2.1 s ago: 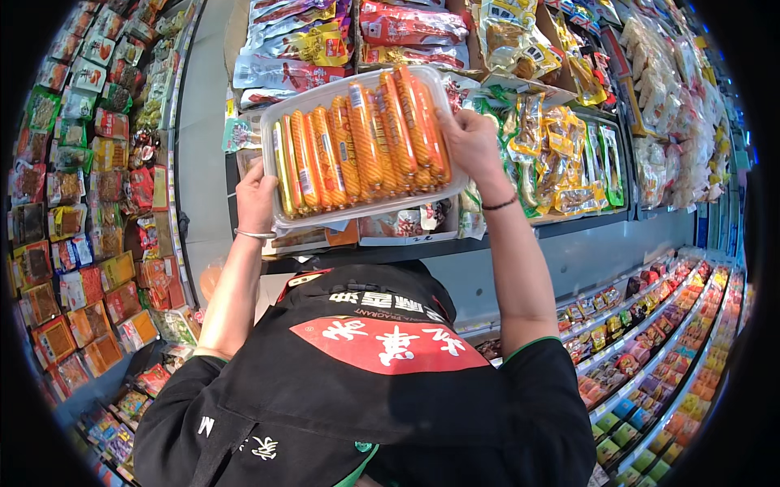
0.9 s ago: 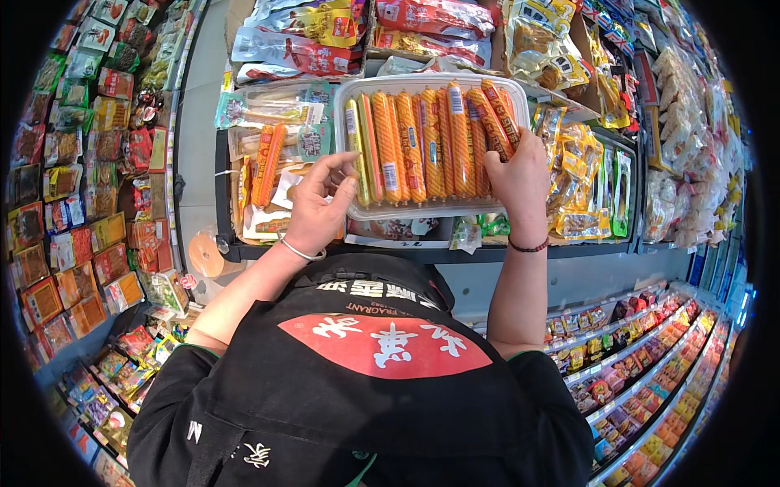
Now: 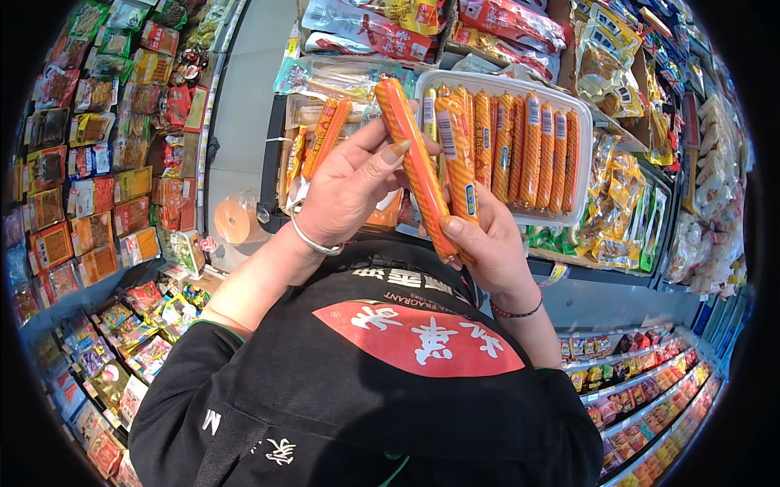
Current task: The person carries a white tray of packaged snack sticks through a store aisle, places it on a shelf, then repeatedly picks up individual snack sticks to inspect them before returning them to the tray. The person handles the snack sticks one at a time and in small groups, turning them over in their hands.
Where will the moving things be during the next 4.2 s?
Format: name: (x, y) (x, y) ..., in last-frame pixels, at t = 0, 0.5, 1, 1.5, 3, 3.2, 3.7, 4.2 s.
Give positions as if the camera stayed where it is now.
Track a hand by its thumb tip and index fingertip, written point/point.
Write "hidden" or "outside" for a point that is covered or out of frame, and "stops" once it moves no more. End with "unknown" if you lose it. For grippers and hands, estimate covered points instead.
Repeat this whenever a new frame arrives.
orange wrapped sausage stick: (416, 168) (396, 163) (397, 164) (365, 203) (337, 184) (338, 184) (344, 160) hidden
orange wrapped sausage stick: (458, 170) (445, 167) (445, 171) (405, 176) (386, 174) (386, 174) (362, 164) hidden
left hand: (395, 143)/(416, 107) (379, 146)/(398, 105) (380, 155)/(395, 108) (385, 150)/(403, 148) (340, 140)/(365, 112) (337, 138)/(368, 114) (357, 133)/(359, 121) (369, 127)/(349, 86)
right hand: (444, 219)/(435, 188) (423, 223)/(422, 189) (423, 228)/(423, 192) (412, 219)/(415, 193) (410, 224)/(425, 202) (407, 226)/(425, 203) (482, 179)/(499, 162) (521, 168)/(561, 146)

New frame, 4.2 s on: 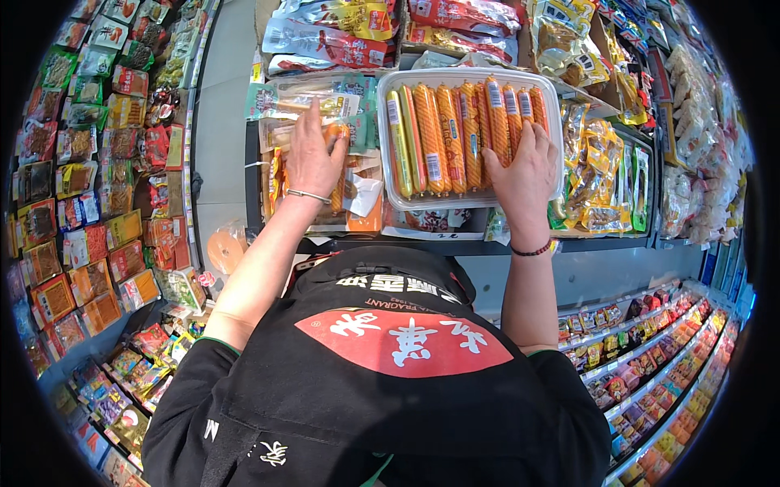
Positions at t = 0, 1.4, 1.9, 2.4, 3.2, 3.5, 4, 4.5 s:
orange wrapped sausage stick: hidden (468, 137) (374, 166) (367, 165) (362, 171) (360, 170) (360, 171) (340, 201)
orange wrapped sausage stick: hidden (478, 146) (419, 175) (416, 186) (410, 187) (409, 187) (408, 190) (401, 189)
orange wrapped sausage stick: hidden (494, 128) (446, 151) (442, 166) (440, 170) (440, 170) (439, 172) (431, 163)
left hand: (340, 138)/(315, 102) (378, 173)/(382, 151) (349, 142)/(368, 124) (329, 135)/(358, 122) (326, 149)/(355, 128) (330, 150)/(357, 127) (330, 152)/(358, 135) (362, 156)/(381, 139)
right hand: (494, 152)/(530, 123) (462, 167)/(469, 141) (411, 212)/(405, 175) (414, 204)/(401, 184) (399, 225)/(400, 186) (399, 228)/(402, 189) (401, 227)/(402, 188) (401, 211)/(393, 188)

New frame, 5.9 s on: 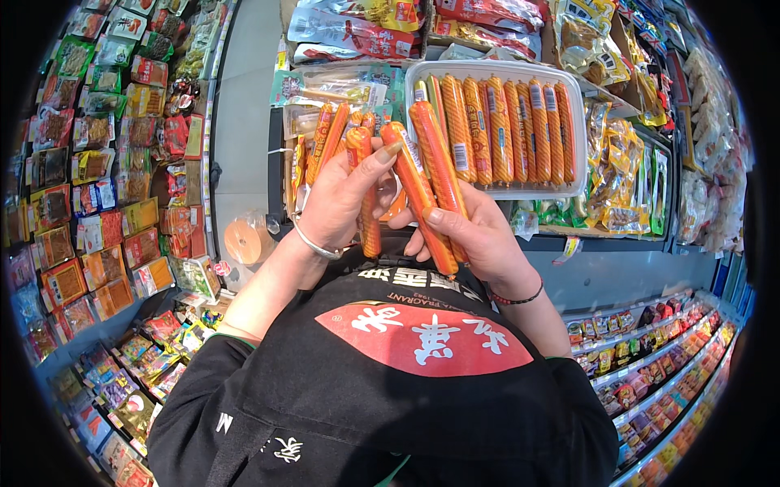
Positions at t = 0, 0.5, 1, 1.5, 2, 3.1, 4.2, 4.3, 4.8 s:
orange wrapped sausage stick: (366, 195) (364, 195) (358, 192) (357, 187) (338, 178) stops
orange wrapped sausage stick: (418, 198) (417, 200) (415, 193) (414, 187) (407, 164) (389, 171) stops
orange wrapped sausage stick: (440, 170) (437, 172) (432, 161) (434, 155) (431, 153) (404, 172) stops
left hand: (385, 146)/(397, 153) (386, 149)/(395, 157) (370, 143)/(384, 150) (371, 142)/(389, 146) (350, 130)/(364, 110) (356, 123)/(364, 124) (352, 124)/(360, 125) stops
right hand: (431, 208)/(413, 186) (429, 207)/(409, 187) (430, 200)/(406, 178) (429, 197)/(411, 169) (427, 202)/(420, 154) (414, 217)/(404, 158) stops

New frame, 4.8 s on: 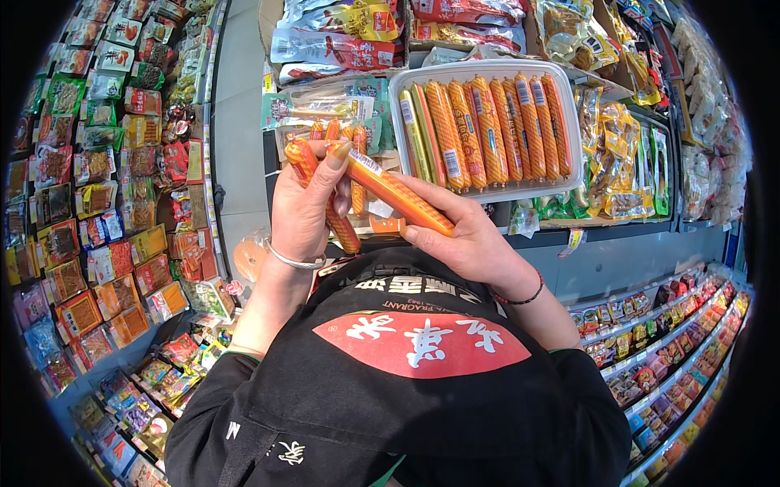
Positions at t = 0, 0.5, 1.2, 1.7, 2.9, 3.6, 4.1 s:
orange wrapped sausage stick: (324, 197) (338, 202) (322, 163) (326, 152) hidden hidden hidden
orange wrapped sausage stick: (375, 189) (381, 186) (337, 172) (341, 159) hidden hidden hidden
orange wrapped sausage stick: (392, 190) (402, 191) (522, 128) (588, 142) hidden hidden hidden
orange wrapped sausage stick: hidden hidden hidden hidden (526, 117) (392, 154) (385, 169)
orange wrapped sausage stick: hidden hidden hidden hidden (543, 115) (451, 153) (461, 165)
left hand: (334, 149)/(344, 147) (354, 158)/(364, 158) (339, 156)/(323, 132) (336, 152)/(319, 130) (366, 159)/(358, 136) (412, 171)/(398, 125) (393, 173)/(375, 134)
right hand: (409, 232)/(393, 177) (408, 227)/(394, 175) (517, 152)/(517, 127) (575, 165)/(588, 152) (523, 146)/(547, 121) (414, 208)/(427, 157) (426, 210)/(432, 175)

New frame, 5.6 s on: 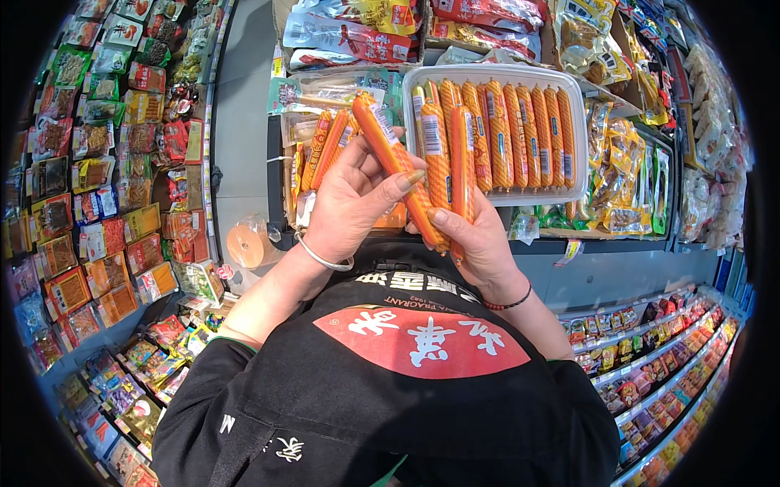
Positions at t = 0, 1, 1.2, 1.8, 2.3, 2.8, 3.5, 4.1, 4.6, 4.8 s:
orange wrapped sausage stick: (400, 173) (399, 174) (379, 181) (353, 178) (350, 179) (348, 182) (345, 181) (346, 179) (332, 160) (344, 163)
orange wrapped sausage stick: (436, 167) (433, 167) (431, 177) (404, 182) (402, 187) (401, 187) (397, 186) (398, 184) (354, 167) hidden
orange wrapped sausage stick: (462, 179) (460, 181) (458, 181) (447, 185) (441, 189) (442, 190) (443, 190) (443, 188) (448, 180) (438, 182)
left hand: (408, 176)/(394, 128) (408, 180)/(393, 130) (393, 170)/(388, 142) (382, 144)/(388, 136) (368, 137)/(381, 137) (366, 139)/(382, 141) (373, 142)/(374, 147) (369, 141)/(379, 139) (352, 134)/(345, 133) (371, 134)/(370, 121)
right hand: (435, 211)/(430, 172) (436, 210)/(431, 171) (440, 204)/(430, 178) (426, 212)/(415, 191) (427, 216)/(412, 199) (429, 215)/(414, 198) (428, 213)/(415, 197) (428, 212)/(414, 194) (452, 188)/(423, 179) (449, 193)/(426, 175)

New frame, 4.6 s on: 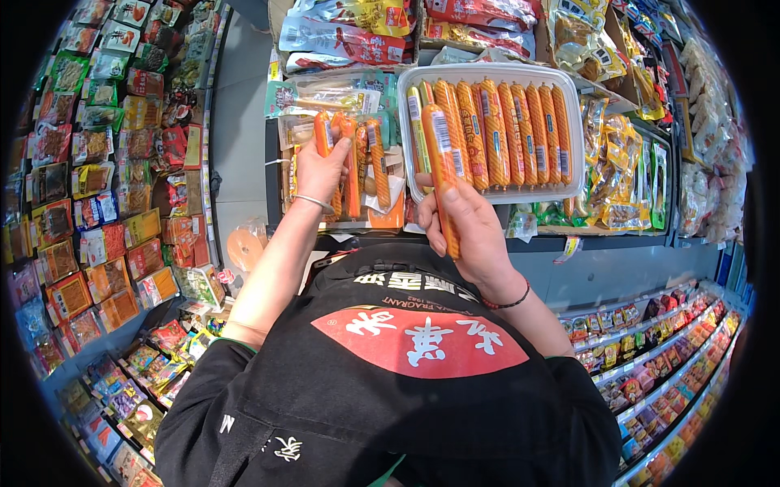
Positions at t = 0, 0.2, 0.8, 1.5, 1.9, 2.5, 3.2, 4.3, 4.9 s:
orange wrapped sausage stick: (329, 162) (341, 164) (338, 170) (336, 177) (337, 183) (338, 183) (374, 193) hidden hidden
orange wrapped sausage stick: (444, 179) (434, 181) (403, 176) (403, 177) (390, 177) (396, 180) (397, 172) hidden hidden
left hand: (349, 136)/(342, 135) (367, 135)/(366, 123) (364, 137)/(372, 119) (359, 146)/(369, 120) (361, 156)/(370, 125) (364, 155)/(373, 122) (380, 162)/(407, 136) (401, 175)/(418, 167) (413, 180)/(427, 173)
right hand: (448, 186)/(419, 178) (444, 191)/(422, 175) (424, 208)/(417, 181) (425, 213)/(426, 181) (418, 214)/(407, 193) (418, 215)/(412, 192) (411, 210)/(409, 181) (599, 140)/(607, 139) (518, 132)/(557, 122)

